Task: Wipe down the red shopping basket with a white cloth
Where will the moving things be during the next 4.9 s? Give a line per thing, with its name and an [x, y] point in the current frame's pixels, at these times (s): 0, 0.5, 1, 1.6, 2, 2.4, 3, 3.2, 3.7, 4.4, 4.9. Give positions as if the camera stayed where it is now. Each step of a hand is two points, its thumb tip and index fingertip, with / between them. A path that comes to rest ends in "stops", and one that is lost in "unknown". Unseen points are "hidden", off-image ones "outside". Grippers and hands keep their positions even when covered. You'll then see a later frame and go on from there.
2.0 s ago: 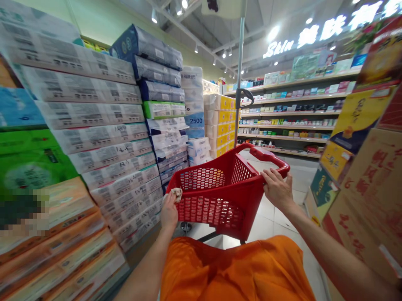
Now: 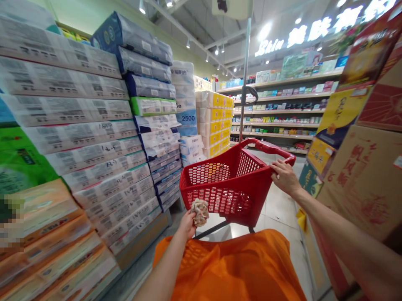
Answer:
red shopping cart: [229, 186] [221, 178] [221, 178] [221, 178] [221, 167] [224, 168] [228, 169] [228, 169] [227, 171] [226, 179] [224, 184]
crumpled white cloth: [199, 212] [195, 214] [192, 206] [200, 186] [207, 185] [220, 181] [236, 188] [247, 173] [245, 166] [248, 168] [226, 182]
left hand: [200, 213]/[199, 207] [189, 212]/[193, 213] [177, 217]/[179, 213] [191, 208]/[191, 197] [197, 196]/[200, 185] [209, 203]/[212, 190] [225, 200]/[227, 188] [227, 198]/[229, 186] [225, 192]/[226, 180] [209, 196]/[210, 182] [204, 199]/[206, 182]
right hand: [271, 173]/[266, 168] [197, 215]/[189, 207] [190, 212]/[186, 209] [202, 197]/[196, 191] [209, 195]/[204, 190] [221, 190]/[216, 185] [235, 192]/[230, 188] [248, 180]/[242, 174] [248, 172]/[242, 166] [250, 173]/[243, 166] [229, 193]/[222, 187]

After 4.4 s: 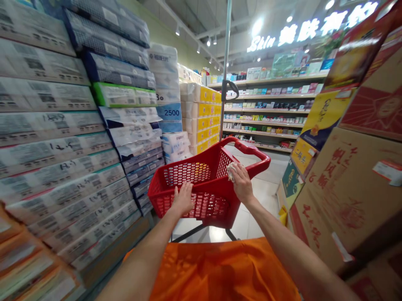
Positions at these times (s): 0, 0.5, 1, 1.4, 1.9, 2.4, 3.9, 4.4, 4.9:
red shopping cart: [206, 186] [203, 193] [198, 191] [192, 189] [192, 189] [197, 181] [196, 181] [200, 188] [210, 191]
crumpled white cloth: [232, 171] [208, 187] [178, 194] [147, 197] [178, 194] [193, 197] [243, 156] [236, 168] [236, 178]
left hand: [189, 202]/[191, 185] [183, 206]/[187, 186] [157, 216]/[162, 197] [133, 232]/[137, 211] [152, 224]/[156, 203] [177, 215]/[181, 196] [192, 193]/[192, 177] [187, 203]/[187, 185] [187, 212]/[189, 191]
right hand: [234, 177]/[227, 169] [211, 199]/[204, 192] [178, 209]/[172, 203] [147, 215]/[142, 208] [176, 204]/[172, 199] [190, 203]/[186, 198] [239, 163]/[235, 159] [236, 167]/[235, 168] [235, 182]/[229, 176]

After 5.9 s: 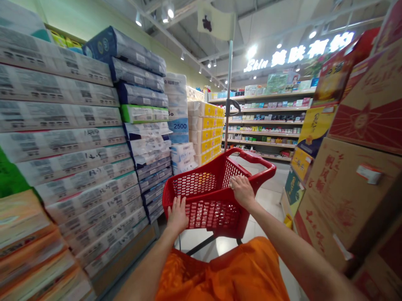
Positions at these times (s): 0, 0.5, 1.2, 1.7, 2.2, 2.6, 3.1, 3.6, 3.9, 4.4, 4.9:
crumpled white cloth: [232, 182] [223, 187] [206, 194] [194, 201] [200, 199] [198, 201] [198, 199] [199, 200] [177, 204] [186, 201] [185, 202]
left hand: [184, 216]/[185, 198] [183, 218]/[184, 198] [205, 206]/[204, 189] [187, 203]/[193, 195] [199, 204]/[199, 195] [191, 204]/[195, 196] [192, 206]/[196, 196] [193, 206]/[198, 196] [178, 209]/[181, 199] [186, 207]/[191, 197] [183, 207]/[187, 198]
right hand: [229, 187]/[226, 181] [222, 190]/[219, 184] [210, 201]/[205, 183] [219, 203]/[216, 189] [217, 200]/[214, 190] [217, 202]/[212, 190] [218, 204]/[214, 190] stops

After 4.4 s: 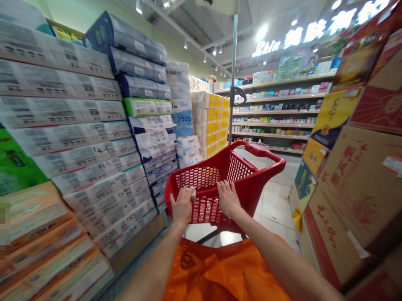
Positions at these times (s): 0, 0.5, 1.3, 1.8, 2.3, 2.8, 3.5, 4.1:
crumpled white cloth: [191, 193] [190, 194] [198, 192] [198, 192] [194, 193] [195, 193] [197, 195] [232, 180]
left hand: [191, 199]/[195, 189] [188, 199]/[191, 190] [191, 201]/[196, 190] [191, 200]/[196, 190] [186, 201]/[192, 191] [188, 199]/[192, 190] [192, 207]/[189, 191] [195, 206]/[191, 192]
right hand: [222, 198]/[218, 183] [223, 199]/[218, 183] [223, 199]/[218, 184] [223, 199]/[218, 184] [223, 199]/[218, 184] [223, 199]/[219, 184] [195, 197]/[195, 191] [238, 183]/[231, 179]

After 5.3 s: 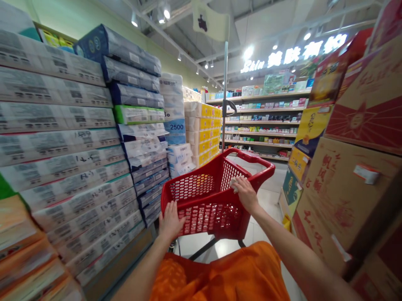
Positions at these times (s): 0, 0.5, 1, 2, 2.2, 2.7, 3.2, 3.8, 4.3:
crumpled white cloth: [234, 184] [222, 188] [219, 191] [195, 202] [201, 201] [220, 194] [224, 206] [201, 209] [199, 210]
left hand: [182, 217]/[177, 202] [179, 220]/[173, 204] [183, 222]/[177, 204] [182, 225]/[178, 206] [186, 224]/[182, 208] [200, 233]/[197, 211] [196, 228]/[198, 208] [189, 227]/[189, 206] [192, 226]/[193, 205]
right hand: [237, 187]/[230, 183] [224, 193]/[218, 188] [221, 196]/[214, 191] [199, 205]/[193, 200] [208, 203]/[198, 198] [224, 197]/[216, 192] [222, 214]/[217, 206] [205, 215]/[200, 207] [205, 218]/[199, 209]

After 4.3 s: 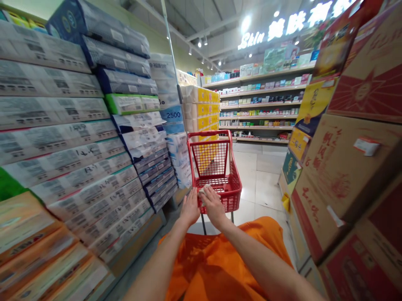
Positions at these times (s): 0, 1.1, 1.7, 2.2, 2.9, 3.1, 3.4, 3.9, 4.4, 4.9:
crumpled white cloth: [202, 193] [223, 189] [201, 225] [201, 220] [203, 221] [212, 194] [212, 219] [218, 208] [197, 222] [191, 215]
left hand: [197, 207]/[197, 189] [198, 203]/[198, 186] [201, 215]/[207, 216] [197, 223]/[195, 211] [204, 211]/[208, 211] [194, 212]/[193, 198] [196, 220]/[201, 201] [198, 221]/[202, 202] [201, 216]/[201, 217] [178, 222]/[180, 211]
right hand: [208, 200]/[202, 192] [223, 195]/[218, 188] [204, 228]/[197, 214] [201, 219]/[196, 216] [208, 220]/[201, 211] [214, 206]/[206, 203] [213, 222]/[207, 219] [220, 217]/[212, 215] [202, 222]/[193, 214] [190, 220]/[185, 218]

